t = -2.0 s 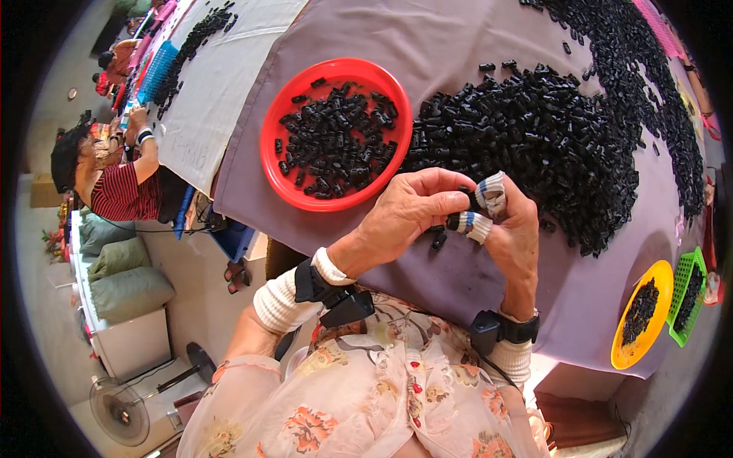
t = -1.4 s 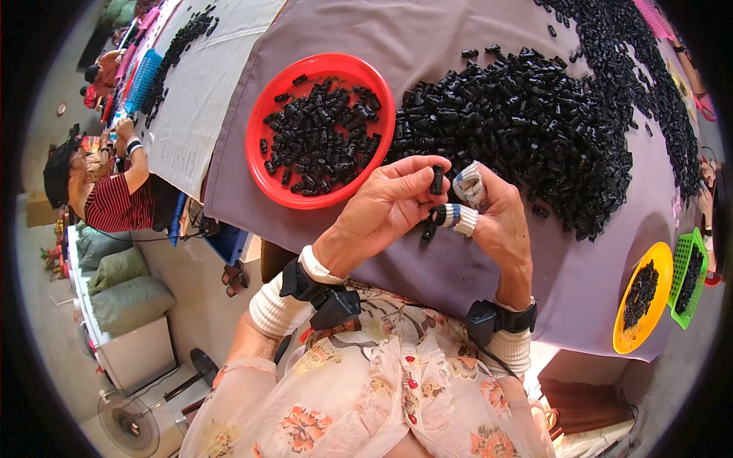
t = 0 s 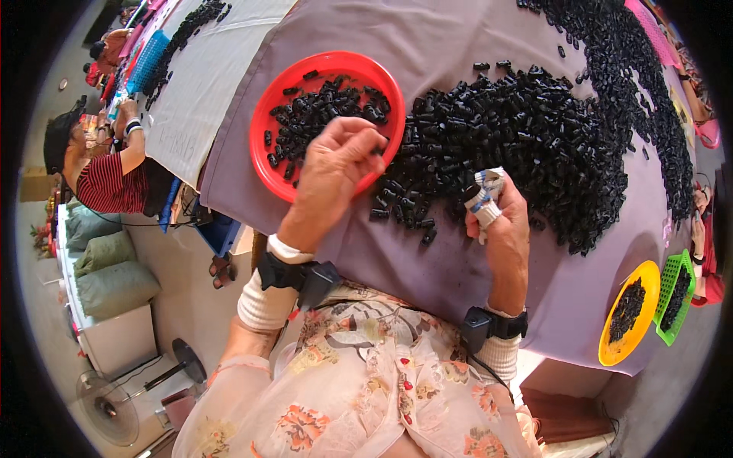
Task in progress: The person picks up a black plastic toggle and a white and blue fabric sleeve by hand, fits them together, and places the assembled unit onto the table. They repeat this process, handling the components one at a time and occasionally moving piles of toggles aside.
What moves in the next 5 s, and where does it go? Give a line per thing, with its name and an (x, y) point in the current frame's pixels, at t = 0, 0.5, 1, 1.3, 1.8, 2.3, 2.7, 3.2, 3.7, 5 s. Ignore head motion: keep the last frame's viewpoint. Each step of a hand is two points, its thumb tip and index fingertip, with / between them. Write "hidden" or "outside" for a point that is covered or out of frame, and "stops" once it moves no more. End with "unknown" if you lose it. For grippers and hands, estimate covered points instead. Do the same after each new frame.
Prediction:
black plastic toggle: (377, 150) (361, 140) hidden hidden hidden hidden hidden hidden hidden hidden
left hand: (366, 134)/(372, 130) (347, 131)/(360, 122) (387, 170)/(393, 161) (423, 232)/(430, 219) (438, 214)/(437, 203) (448, 165)/(468, 156) (455, 172)/(475, 161) (455, 168)/(471, 158) (458, 172)/(478, 159) (460, 176)/(476, 165)
right hand: (471, 197)/(473, 187) (477, 197)/(477, 186) (502, 190)/(493, 184) (520, 194)/(516, 185) (498, 196)/(497, 194) (450, 208)/(475, 195) (455, 208)/(478, 190) (454, 204)/(474, 190) (459, 201)/(477, 187) (460, 197)/(472, 189)

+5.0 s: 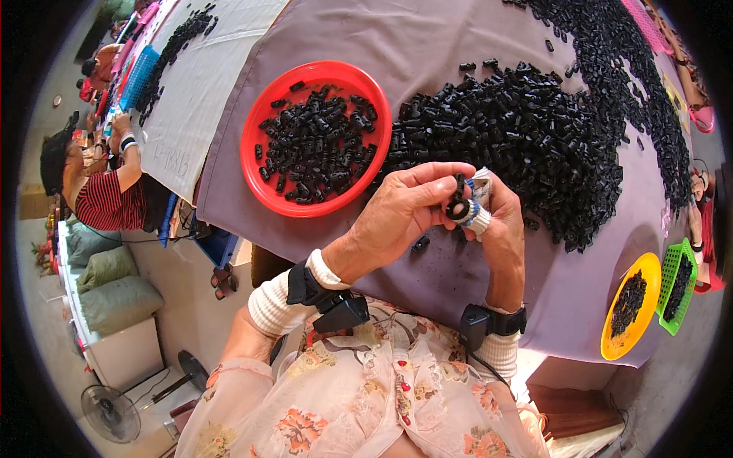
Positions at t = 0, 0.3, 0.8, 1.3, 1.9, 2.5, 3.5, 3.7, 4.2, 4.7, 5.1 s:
black plastic toggle: (459, 187) (459, 187) (459, 188) (458, 184) (457, 185) (459, 190) (462, 192) (460, 195) (455, 192) (454, 190) (438, 187)
left hand: (447, 182)/(464, 169) (444, 178)/(466, 170) (442, 179)/(461, 169) (444, 183)/(457, 165) (439, 173)/(453, 170) (446, 172)/(456, 173) (458, 193)/(460, 178) (455, 186)/(454, 178) (444, 182)/(459, 171) (442, 184)/(452, 173) (430, 171)/(444, 167)
right hand: (449, 202)/(461, 193) (448, 206)/(461, 195) (446, 212)/(464, 199) (453, 205)/(470, 192) (459, 202)/(463, 193) (457, 208)/(465, 191) (451, 217)/(467, 194) (447, 221)/(464, 197) (453, 216)/(470, 191) (449, 212)/(470, 188) (455, 210)/(470, 187)

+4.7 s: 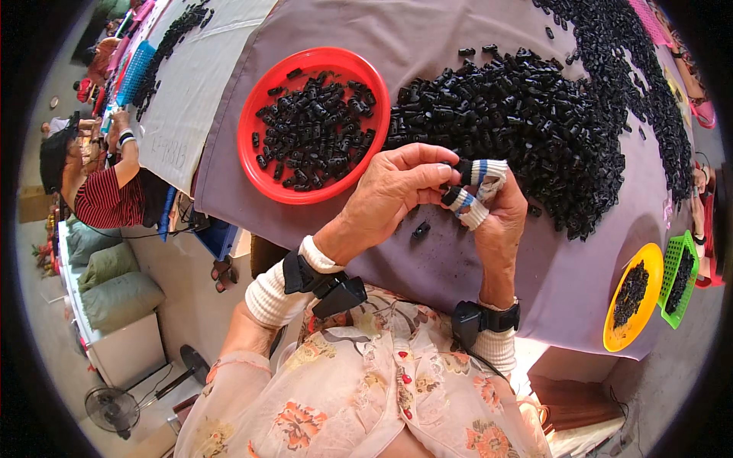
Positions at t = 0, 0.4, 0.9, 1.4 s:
black plastic toggle: (454, 174) (437, 171) hidden hidden
left hand: (442, 167)/(452, 157) (429, 155)/(444, 151) (348, 129)/(349, 115) (465, 171)/(467, 165)
right hand: (449, 197)/(470, 173) (456, 194)/(470, 171) (453, 203)/(460, 147) (445, 220)/(463, 137)

